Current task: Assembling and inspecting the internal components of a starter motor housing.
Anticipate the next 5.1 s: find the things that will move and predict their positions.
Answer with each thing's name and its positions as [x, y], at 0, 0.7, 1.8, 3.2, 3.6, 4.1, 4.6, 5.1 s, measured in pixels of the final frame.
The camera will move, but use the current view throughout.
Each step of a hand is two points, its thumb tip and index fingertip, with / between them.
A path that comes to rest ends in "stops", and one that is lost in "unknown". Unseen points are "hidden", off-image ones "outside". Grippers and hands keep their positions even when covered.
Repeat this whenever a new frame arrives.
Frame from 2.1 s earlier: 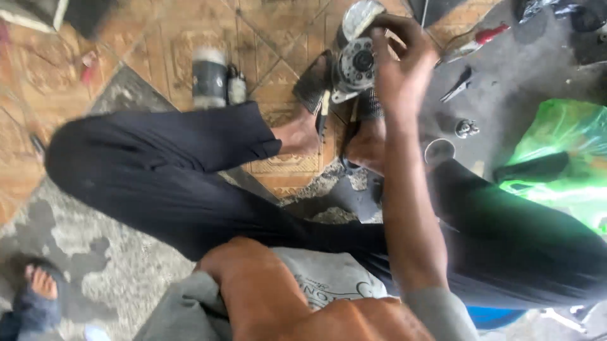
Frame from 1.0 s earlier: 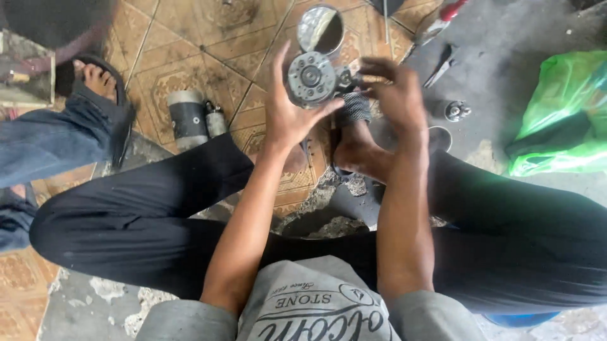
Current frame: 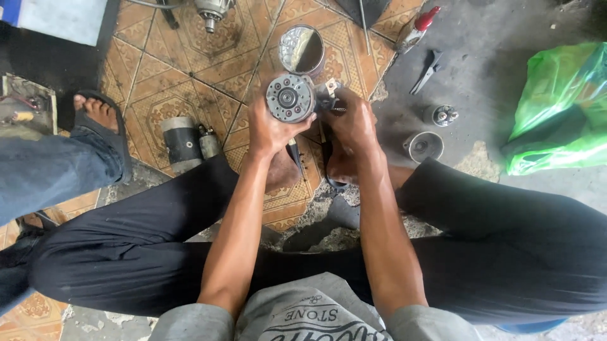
starter motor body with round perforated brush plate: [289, 99] [289, 98] [294, 100] [293, 104] [293, 106] [278, 100] [277, 97] [278, 103]
left hand: [318, 118]/[288, 78] [314, 115]/[288, 76] [312, 125]/[299, 76] [313, 133]/[289, 85] [320, 126]/[283, 81] [270, 107]/[275, 77] [279, 114]/[269, 77] [296, 117]/[267, 75]
right hand: [320, 114]/[326, 96] [323, 113]/[326, 105] [323, 113]/[328, 107] [322, 118]/[333, 84] [332, 113]/[321, 60] [286, 89]/[280, 76] [293, 92]/[289, 74] [295, 93]/[290, 76]

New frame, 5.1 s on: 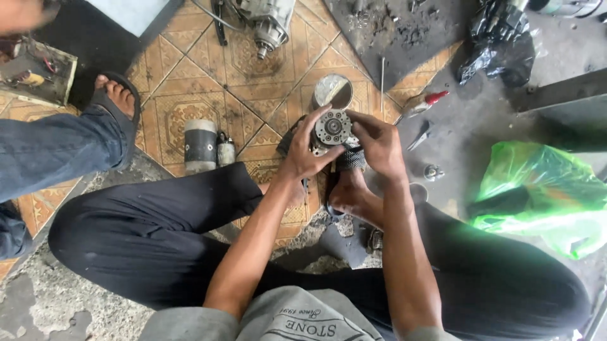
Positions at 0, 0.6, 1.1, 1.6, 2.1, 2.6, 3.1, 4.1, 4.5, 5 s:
starter motor body with round perforated brush plate: [332, 128] [331, 130] [338, 125] [335, 117] [341, 127] [343, 132] [349, 134] [351, 126] [334, 132] [339, 122]
left hand: [343, 143]/[330, 104] [346, 147]/[330, 111] [353, 146]/[335, 105] [351, 141]/[332, 102] [355, 140]/[328, 112] [347, 147]/[328, 114] [360, 147]/[339, 118] [363, 143]/[342, 110] [349, 147]/[325, 120] [353, 146]/[321, 119]
right hand: [352, 123]/[348, 110] [324, 146]/[323, 115] [343, 151]/[351, 109] [348, 137]/[354, 113] [344, 146]/[351, 115] [359, 147]/[353, 117] [367, 120]/[359, 110] [361, 104]/[354, 102] [329, 105]/[328, 114] [352, 97]/[334, 90]

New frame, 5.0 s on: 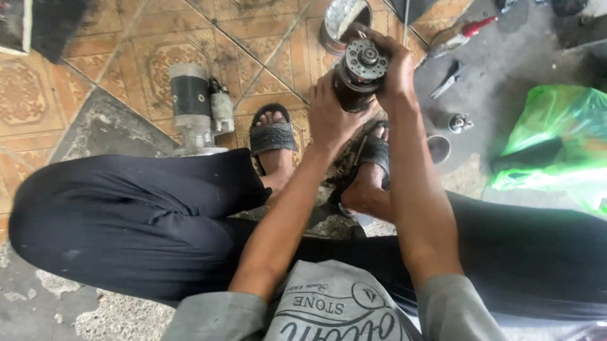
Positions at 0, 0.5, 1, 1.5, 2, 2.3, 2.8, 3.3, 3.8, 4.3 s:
starter motor body with round perforated brush plate: [360, 72] [369, 88] [365, 99] [364, 99] [372, 98] [366, 102] [346, 126] [360, 97] [355, 92] [354, 103]
left hand: [374, 104]/[337, 68] [368, 91]/[355, 61] [380, 100]/[352, 77] [366, 93]/[360, 81] [370, 90]/[364, 83] [355, 87]/[349, 80] [359, 126]/[324, 93] [356, 129]/[347, 81] [362, 125]/[350, 82] [365, 131]/[340, 77]
right hand: [382, 39]/[359, 26] [385, 49]/[362, 36] [385, 51]/[356, 41] [389, 59]/[374, 55] [393, 66]/[389, 68] [379, 70]/[381, 64] [357, 102]/[343, 93] [338, 124]/[350, 76] [333, 117]/[348, 71] [415, 101]/[428, 89]

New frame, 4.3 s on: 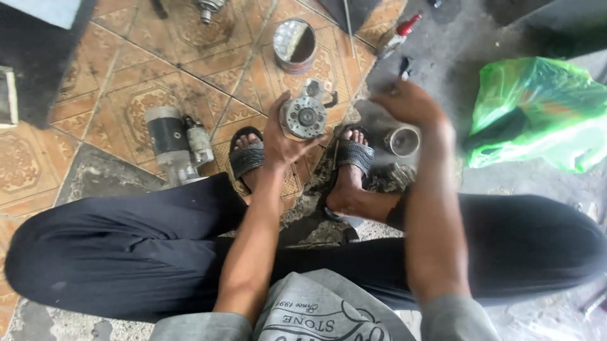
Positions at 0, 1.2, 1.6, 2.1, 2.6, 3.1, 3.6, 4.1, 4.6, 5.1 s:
starter motor body with round perforated brush plate: [304, 117] [305, 123] [307, 124] [305, 136] stops
cup-shaped gray metal end cover: [403, 141] [397, 146] [391, 138] [345, 104] [310, 85] [296, 129] [382, 78] [316, 76] [322, 93] [314, 126]
left hand: [329, 137]/[295, 97] [323, 151]/[307, 97] [305, 102]/[310, 95] [323, 114]/[318, 68] [265, 75]/[301, 53] [249, 67]/[310, 80] [267, 74]/[304, 81] [269, 70]/[282, 34] [284, 82]/[286, 57] [286, 98]/[290, 77]
right hand: [366, 103]/[378, 89] [384, 145]/[420, 124] [372, 127]/[412, 109] [370, 128]/[369, 52] [298, 123]/[342, 36] [314, 136]/[309, 84] [367, 75]/[326, 69] [343, 77]/[320, 62] [333, 87]/[334, 53] [314, 148]/[309, 81]

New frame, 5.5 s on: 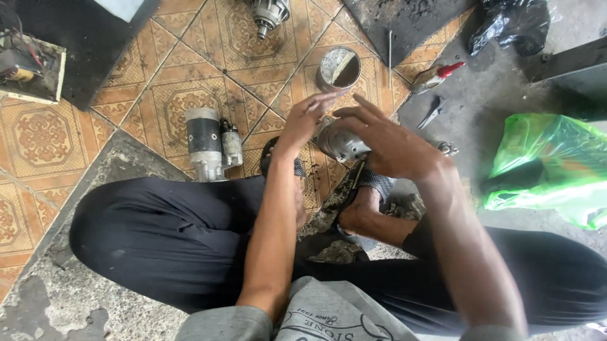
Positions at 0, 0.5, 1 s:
starter motor body with round perforated brush plate: [329, 140] [341, 142] [343, 135]
left hand: [325, 101]/[334, 95] [341, 103]/[350, 111] [341, 100]/[347, 111]
right hand: [375, 151]/[336, 130] [347, 152]/[354, 97] [344, 152]/[358, 110]

